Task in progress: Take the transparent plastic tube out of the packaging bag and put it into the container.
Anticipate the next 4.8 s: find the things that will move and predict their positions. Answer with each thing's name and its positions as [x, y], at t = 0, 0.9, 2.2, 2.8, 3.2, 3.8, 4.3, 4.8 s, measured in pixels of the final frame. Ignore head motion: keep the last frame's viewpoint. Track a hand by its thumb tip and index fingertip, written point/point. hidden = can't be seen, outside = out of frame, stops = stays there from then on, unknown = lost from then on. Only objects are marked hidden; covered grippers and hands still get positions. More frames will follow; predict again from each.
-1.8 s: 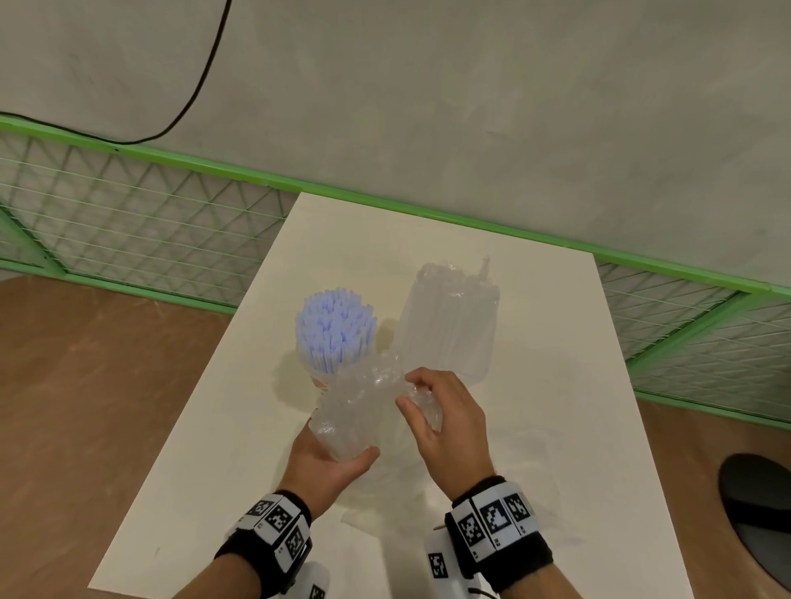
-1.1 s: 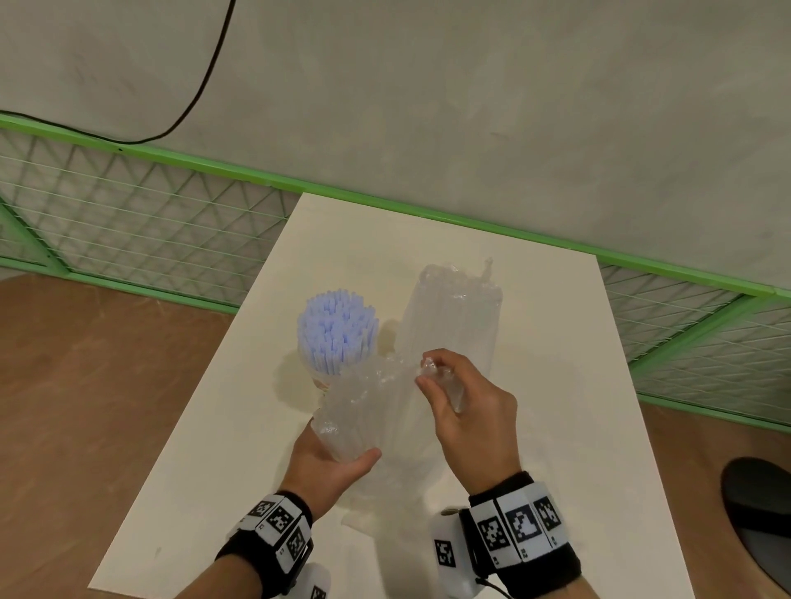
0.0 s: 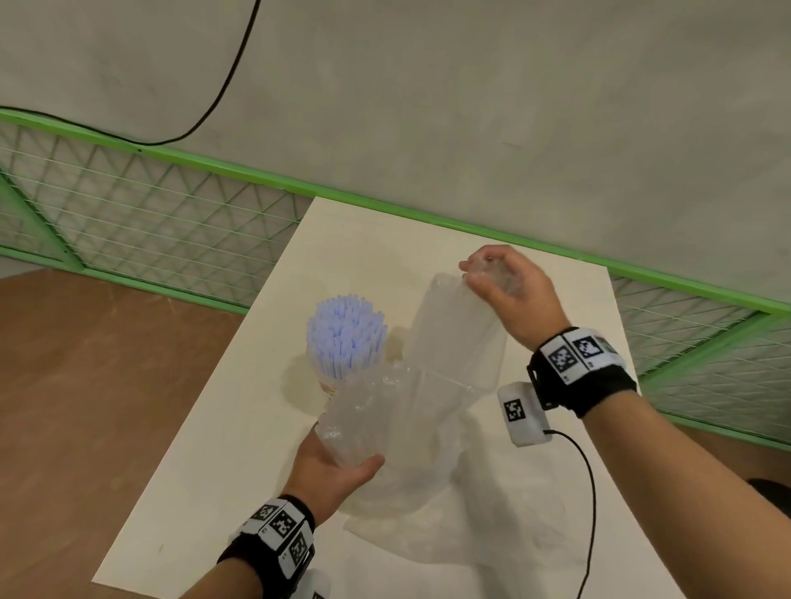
right hand: [468, 277]/[470, 263] [440, 298]/[452, 266] [434, 329]/[447, 260] [436, 296]/[433, 280] [463, 288]/[451, 261] [421, 460]/[445, 391] [401, 423]/[399, 349] [398, 415]/[382, 383]

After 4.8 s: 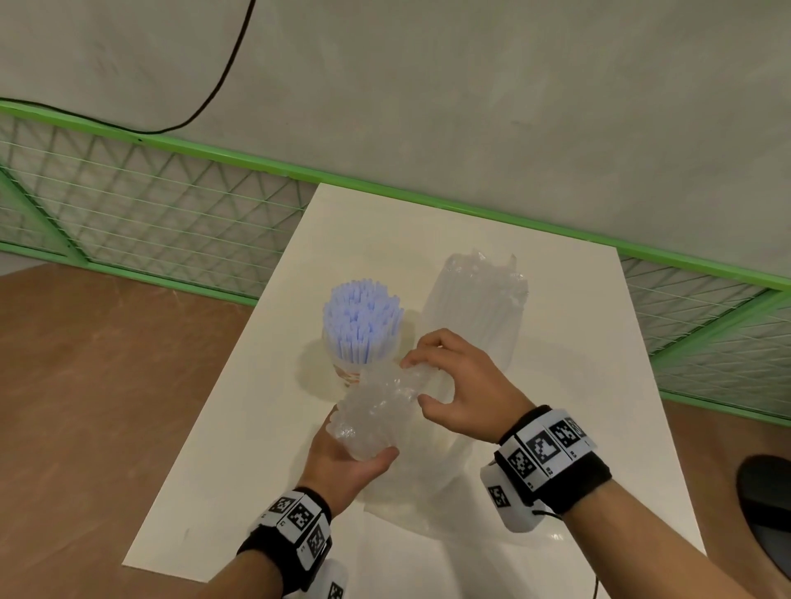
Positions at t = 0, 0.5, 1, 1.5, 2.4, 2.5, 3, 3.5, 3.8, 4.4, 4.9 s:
bundle of transparent plastic tubes: [378, 409] [369, 410] [367, 411] [366, 409] [374, 412] [374, 412] [374, 410] [371, 413] [393, 429] [409, 443] [399, 412]
left hand: [397, 452]/[378, 410] [397, 452]/[376, 411] [398, 452]/[377, 413] [394, 452]/[377, 420] [398, 451]/[373, 410] [398, 450]/[373, 410] [397, 450]/[373, 408] [398, 458]/[373, 415] [405, 478]/[382, 411] [422, 488]/[414, 396] [418, 454]/[400, 388]
right hand: [418, 397]/[401, 366] [415, 383]/[420, 374] [447, 343]/[457, 319] [635, 146]/[683, 116] [448, 300]/[453, 251] [434, 298]/[434, 256] [451, 290]/[447, 257] [471, 457]/[453, 390] [403, 486]/[426, 361] [392, 483]/[404, 410] [385, 455]/[412, 359]

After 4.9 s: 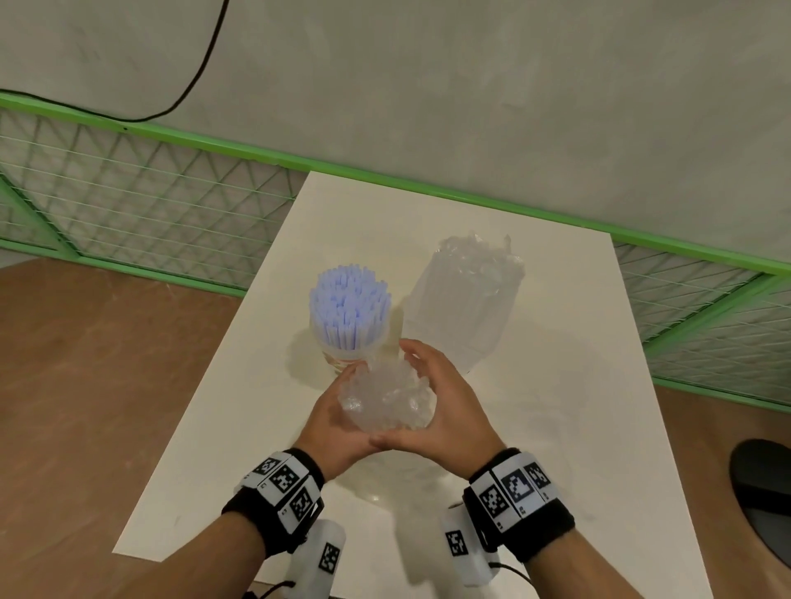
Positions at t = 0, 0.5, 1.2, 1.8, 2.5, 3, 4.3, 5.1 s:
bundle of transparent plastic tubes: [387, 396] [382, 390] [369, 385] [369, 384] [365, 382] [367, 381] [366, 381] [379, 398]
left hand: [406, 438]/[388, 373] [405, 429]/[384, 373] [404, 419]/[374, 373] [411, 413]/[379, 369] [400, 415]/[373, 371] [403, 413]/[373, 367] [400, 414]/[373, 368] [410, 427]/[384, 372]
right hand: [372, 439]/[399, 343] [409, 415]/[422, 364] [431, 387]/[433, 380] [401, 407]/[406, 376] [608, 207]/[649, 186] [484, 241]/[504, 226] [462, 286]/[444, 254] [403, 390]/[402, 372]

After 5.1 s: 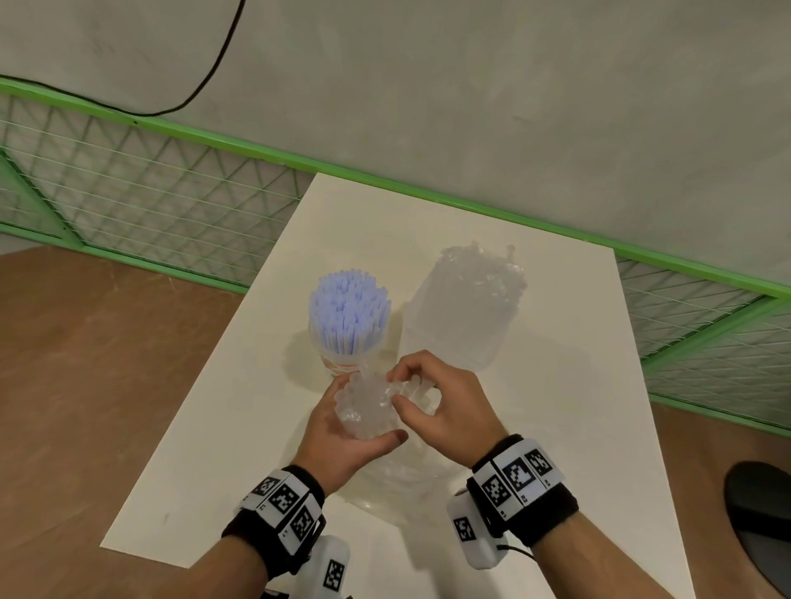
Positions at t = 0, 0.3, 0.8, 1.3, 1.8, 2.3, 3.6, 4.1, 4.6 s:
bundle of transparent plastic tubes: [373, 405] [370, 405] [366, 405] [351, 397] [351, 392] [355, 390] [356, 396] [377, 404] [370, 414]
left hand: [403, 435]/[380, 379] [403, 432]/[379, 381] [400, 432]/[379, 382] [388, 426]/[369, 382] [385, 421]/[365, 381] [386, 419]/[364, 379] [388, 425]/[365, 377] [404, 438]/[385, 376] [405, 436]/[384, 394]
right hand: [398, 398]/[397, 380] [397, 398]/[389, 378] [391, 402]/[391, 385] [394, 377]/[386, 359] [423, 362]/[426, 347] [572, 155]/[585, 140] [430, 295]/[437, 278] [387, 431]/[376, 352] [399, 416]/[398, 398]

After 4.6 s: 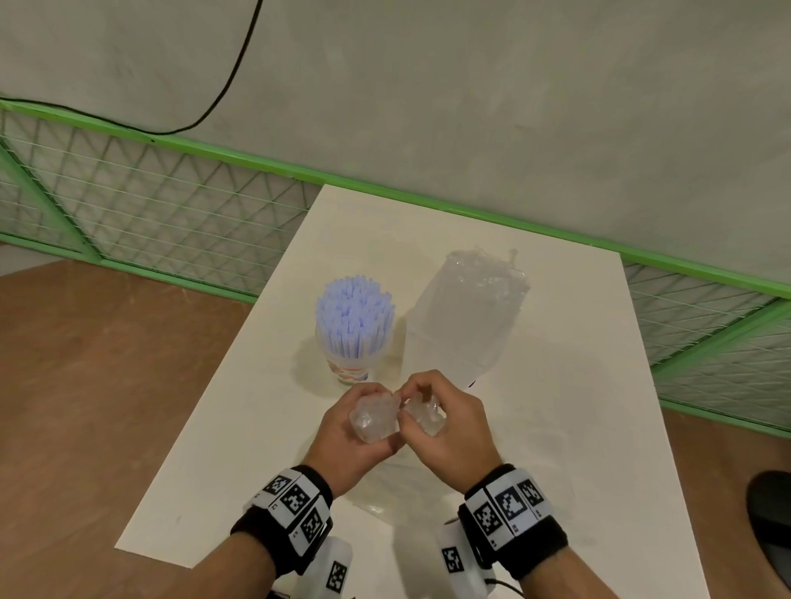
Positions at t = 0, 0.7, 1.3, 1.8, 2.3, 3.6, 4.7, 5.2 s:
bundle of transparent plastic tubes: [376, 416] [368, 410] [371, 404] [375, 401] [374, 403] [373, 408] [516, 288] hidden
left hand: [410, 437]/[390, 397] [398, 425]/[390, 404] [398, 411]/[389, 397] [401, 406]/[389, 398] [401, 408]/[390, 397] [384, 436]/[388, 409] [426, 359]/[443, 334] [432, 349]/[450, 346]
right hand: [404, 418]/[403, 400] [404, 406]/[405, 399] [466, 350]/[472, 345] [490, 213]/[497, 209] [429, 290]/[421, 274] [340, 411]/[348, 394] [544, 213]/[552, 225] [473, 311]/[476, 291]

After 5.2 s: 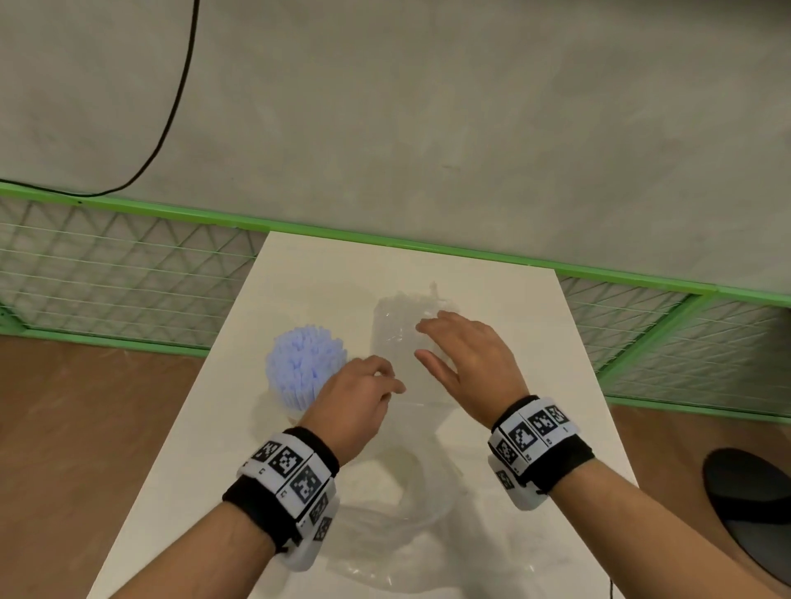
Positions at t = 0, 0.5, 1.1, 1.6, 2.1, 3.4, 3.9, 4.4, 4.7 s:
clear plastic packaging bag: [398, 509] [398, 509] [398, 509] [398, 509] [398, 509] [398, 509] [398, 509] [344, 540] [363, 544]
left hand: [387, 390]/[404, 384] [428, 372]/[421, 366] [415, 401]/[385, 312] [432, 405]/[407, 321] [408, 339]/[400, 342] [419, 382]/[398, 337] [332, 476]/[343, 467] [301, 479]/[330, 486] [328, 493]/[356, 477]
right hand: [420, 349]/[421, 328] [439, 369]/[423, 339] [408, 349]/[398, 354] [427, 323]/[421, 307] [425, 344]/[414, 314] [424, 369]/[459, 335] [443, 464]/[443, 447] [446, 489]/[443, 484] [463, 474]/[461, 474]

